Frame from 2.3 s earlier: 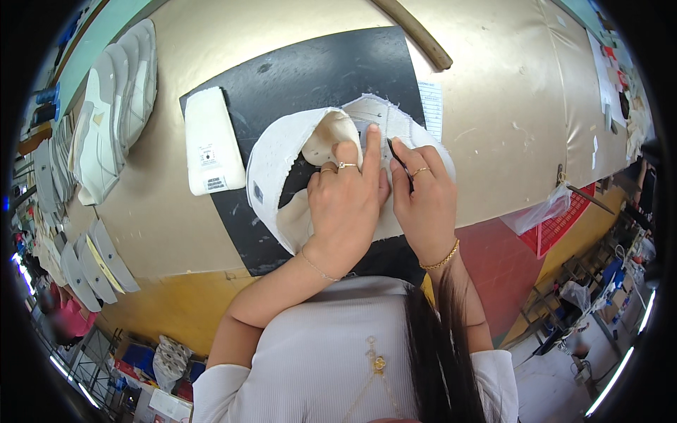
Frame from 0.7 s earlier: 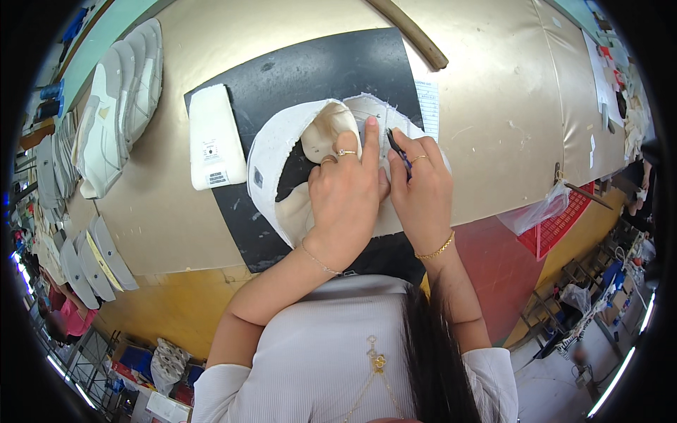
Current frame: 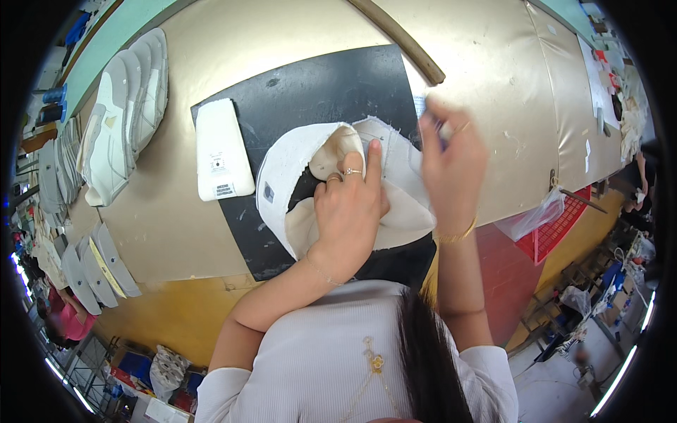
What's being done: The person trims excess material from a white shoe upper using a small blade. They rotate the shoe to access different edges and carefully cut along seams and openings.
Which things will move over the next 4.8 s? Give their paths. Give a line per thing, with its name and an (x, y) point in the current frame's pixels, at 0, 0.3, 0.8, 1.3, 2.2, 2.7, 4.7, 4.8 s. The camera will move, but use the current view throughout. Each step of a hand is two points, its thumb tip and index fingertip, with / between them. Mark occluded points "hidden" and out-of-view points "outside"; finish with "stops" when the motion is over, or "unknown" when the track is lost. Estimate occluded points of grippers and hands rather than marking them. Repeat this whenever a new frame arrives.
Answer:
white shoe upper with navy heel patch: (328, 174) (323, 171) (323, 170) (324, 174) (325, 172) (328, 173) (353, 174) (349, 173)
small dark thread snips: (436, 125) (401, 171) (401, 168) (399, 164) (400, 162) (400, 151) (537, 168) (582, 175)
left hand: (374, 192)/(374, 143) (372, 192)/(373, 145) (373, 188)/(377, 144) (369, 191)/(376, 146) (365, 187)/(378, 141) (365, 184)/(375, 142) (379, 184)/(379, 140) (387, 185)/(381, 136)
right hand: (427, 119)/(433, 100) (398, 172)/(397, 153) (396, 169)/(398, 150) (393, 163)/(395, 148) (395, 163)/(400, 146) (392, 149)/(395, 133) (503, 166)/(512, 146) (556, 165)/(571, 148)

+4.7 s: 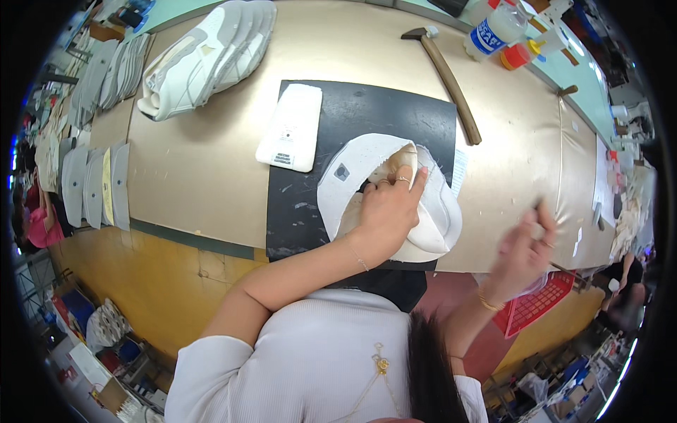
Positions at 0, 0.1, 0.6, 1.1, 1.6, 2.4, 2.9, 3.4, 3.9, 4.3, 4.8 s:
white shoe upper with navy heel patch: (387, 190) (386, 187) (380, 186) (431, 126) (420, 157) (407, 164) (403, 160) (411, 159) (392, 161) (401, 167) (401, 169)
small dark thread snips: (536, 217) (570, 224) (402, 133) (540, 213) (483, 253) (482, 253) (489, 245) (513, 261) (502, 263) (496, 259) (462, 298)
left hand: (405, 206)/(418, 170) (413, 208)/(422, 166) (404, 233)/(416, 227) (357, 181)/(420, 100) (318, 155)/(381, 123) (357, 203)/(388, 146) (379, 202)/(386, 129) (304, 205)/(346, 127) (268, 197)/(296, 164) (290, 214)/(319, 166) (280, 239)/(323, 200)
right hand: (511, 211)/(520, 198) (551, 213)/(565, 205) (396, 133)/(393, 112) (516, 162)/(541, 157) (466, 213)/(477, 204) (437, 247)/(492, 204) (452, 244)/(484, 202) (478, 247)/(520, 207) (464, 243)/(495, 219) (456, 242)/(485, 219) (413, 277)/(440, 257)

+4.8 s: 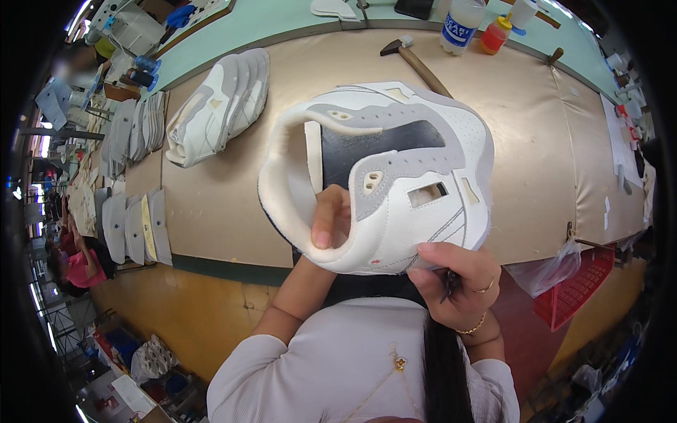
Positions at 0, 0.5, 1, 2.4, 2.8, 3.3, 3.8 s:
white shoe upper with navy heel patch: (379, 178) (383, 174) (363, 161) (368, 172) (368, 178) (376, 166) (372, 171)
small dark thread snips: (451, 283) (474, 233) (478, 211) (443, 216) (437, 212) (453, 216) (444, 216)
left hand: (294, 253)/(322, 216) (317, 227)/(356, 177) (388, 214)/(381, 137) (380, 225)/(392, 153) (396, 219)/(410, 153) (378, 214)/(392, 155) (377, 221)/(387, 152)
right hand: (405, 271)/(414, 245) (430, 224)/(456, 184) (444, 216)/(489, 141) (430, 218)/(437, 170) (419, 208)/(433, 168) (432, 215)/(451, 166) (427, 220)/(444, 168)

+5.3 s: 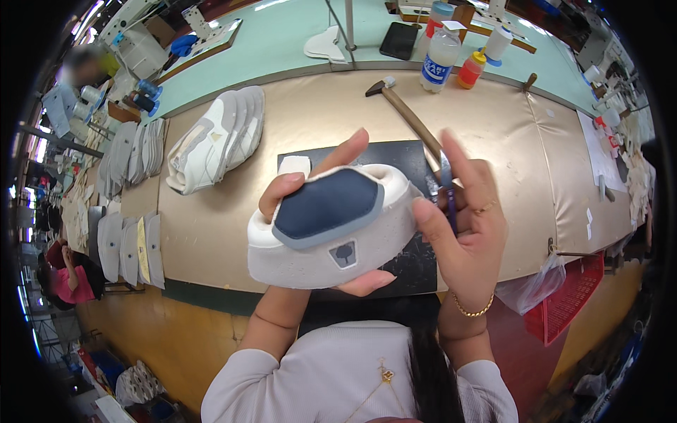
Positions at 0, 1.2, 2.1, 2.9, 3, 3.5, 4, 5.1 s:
white shoe upper with navy heel patch: (333, 225) (342, 237) (344, 230) (348, 230) (357, 244) (347, 230) stops
small dark thread snips: (447, 196) (416, 250) (420, 243) (416, 238) (459, 210) (424, 247) (426, 250) (416, 243)
left hand: (394, 288)/(312, 165) (384, 280)/(307, 180) (371, 270)/(294, 164) (379, 284)/(307, 176) (387, 287)/(322, 190) (369, 272)/(288, 169) (371, 273)/(286, 172) (361, 276)/(296, 159)
right hand: (418, 203)/(434, 146) (398, 254)/(402, 207) (401, 251)/(410, 203) (403, 242)/(415, 196) (428, 222)/(442, 179) (405, 255)/(414, 207) (407, 254)/(414, 207) (402, 248)/(410, 205)

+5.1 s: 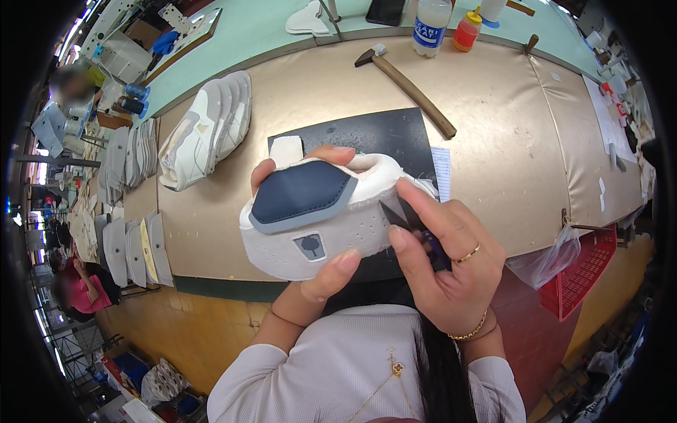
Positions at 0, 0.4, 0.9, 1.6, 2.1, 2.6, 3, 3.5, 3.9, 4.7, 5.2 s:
small dark thread snips: (413, 225) (414, 224) (411, 208) (405, 222) (410, 226) (408, 227) (409, 229) (448, 211) (409, 230) (410, 225) (426, 219)
left hand: (350, 267)/(269, 141) (358, 262)/(269, 152) (370, 252)/(271, 164) (368, 258)/(262, 168) (320, 257)/(257, 138) (319, 260)/(256, 141) (327, 277)/(257, 146) (351, 274)/(261, 154) (330, 272)/(262, 144) (336, 277)/(264, 149) (309, 269)/(264, 141)
right hand: (398, 231)/(402, 181) (394, 228)/(401, 178) (386, 214)/(396, 168) (394, 225)/(389, 182) (389, 231)/(394, 176) (390, 235)/(390, 181) (393, 235)/(390, 182) (412, 221)/(428, 165) (393, 241)/(396, 184) (395, 235)/(397, 182) (399, 231)/(404, 179)

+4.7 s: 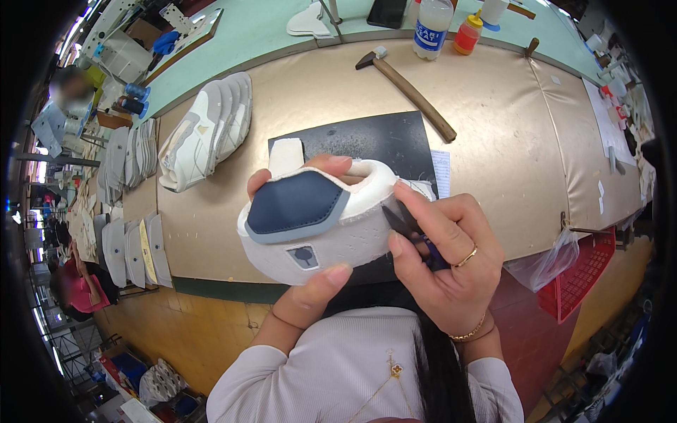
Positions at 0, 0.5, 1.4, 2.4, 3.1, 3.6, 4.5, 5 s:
white shoe upper with navy heel patch: (325, 219) (323, 212) (320, 212) (318, 209) (329, 202) (338, 184) (335, 185) (344, 184)
small dark thread snips: (410, 229) (426, 223) (411, 242) (403, 237) (403, 231) (413, 225) (409, 229) (415, 229)
left hand: (337, 281)/(264, 152) (309, 274)/(264, 144) (307, 286)/(249, 152) (301, 279)/(246, 148) (306, 267)/(304, 142) (296, 216)/(342, 150) (315, 236)/(340, 164) (313, 226)/(344, 155)
right hand: (395, 239)/(398, 187) (399, 235)/(405, 183) (395, 251)/(389, 200) (389, 246)/(385, 194) (388, 236)/(383, 191) (394, 236)/(391, 184) (392, 235)/(390, 185) (397, 235)/(399, 185)

